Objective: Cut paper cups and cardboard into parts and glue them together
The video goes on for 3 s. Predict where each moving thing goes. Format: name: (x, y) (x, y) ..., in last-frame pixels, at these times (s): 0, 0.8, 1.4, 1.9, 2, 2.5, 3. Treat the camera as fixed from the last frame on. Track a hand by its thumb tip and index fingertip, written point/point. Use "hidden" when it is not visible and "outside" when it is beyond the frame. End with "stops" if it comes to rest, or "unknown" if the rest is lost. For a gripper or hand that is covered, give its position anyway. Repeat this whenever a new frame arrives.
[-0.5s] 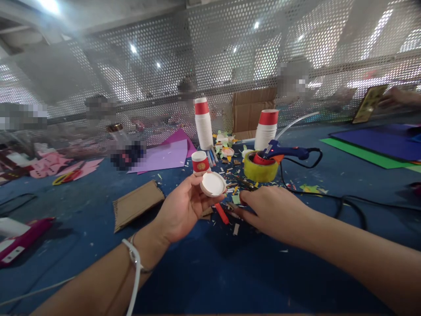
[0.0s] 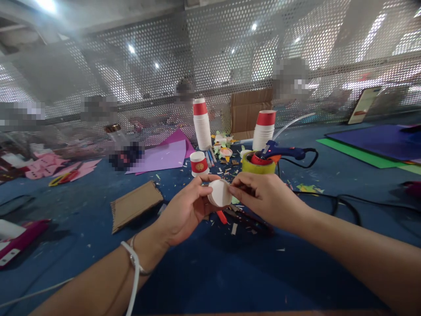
white paper cup base with tab: (221, 193) (226, 186) (226, 192) (227, 191) (227, 192) (229, 241) (229, 240)
round white paper cup base: hidden (210, 187) (208, 188) (207, 192) (198, 180) (203, 209) (195, 242)
left hand: (214, 187)/(218, 180) (208, 173)/(219, 176) (205, 175)/(216, 175) (207, 177)/(215, 176) (200, 174)/(201, 168) (215, 198)/(215, 200) (207, 230)/(207, 231)
right hand: (232, 188)/(235, 197) (239, 184)/(243, 191) (239, 189)/(244, 196) (240, 189)/(245, 195) (240, 190)/(245, 196) (237, 222)/(249, 228) (235, 207)/(248, 212)

